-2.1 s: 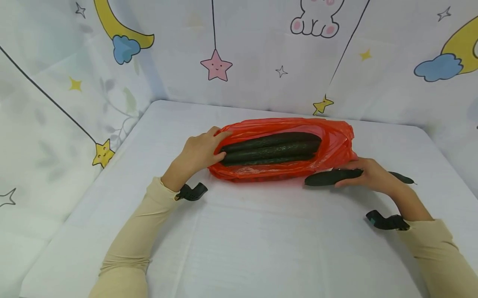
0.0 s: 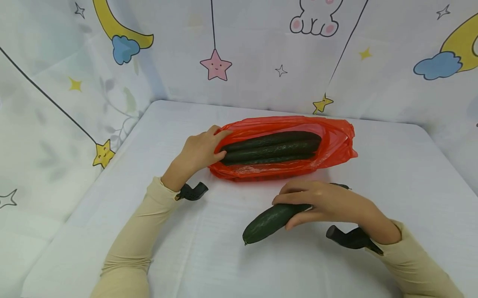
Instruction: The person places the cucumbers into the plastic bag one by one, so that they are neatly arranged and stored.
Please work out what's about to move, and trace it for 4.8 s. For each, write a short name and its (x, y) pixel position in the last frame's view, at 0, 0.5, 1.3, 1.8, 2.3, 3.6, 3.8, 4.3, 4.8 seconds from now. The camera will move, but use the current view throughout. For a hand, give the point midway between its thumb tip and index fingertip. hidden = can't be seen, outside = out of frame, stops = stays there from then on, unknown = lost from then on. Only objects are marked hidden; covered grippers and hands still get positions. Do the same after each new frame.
dark green cucumber: (294, 208) (274, 215) (261, 226) (259, 226) (257, 205) (270, 154) (271, 148) (272, 143) (273, 139)
right hand: (284, 218) (271, 231) (260, 246) (258, 253) (252, 223) (260, 166) (260, 157) (257, 147) (255, 142)

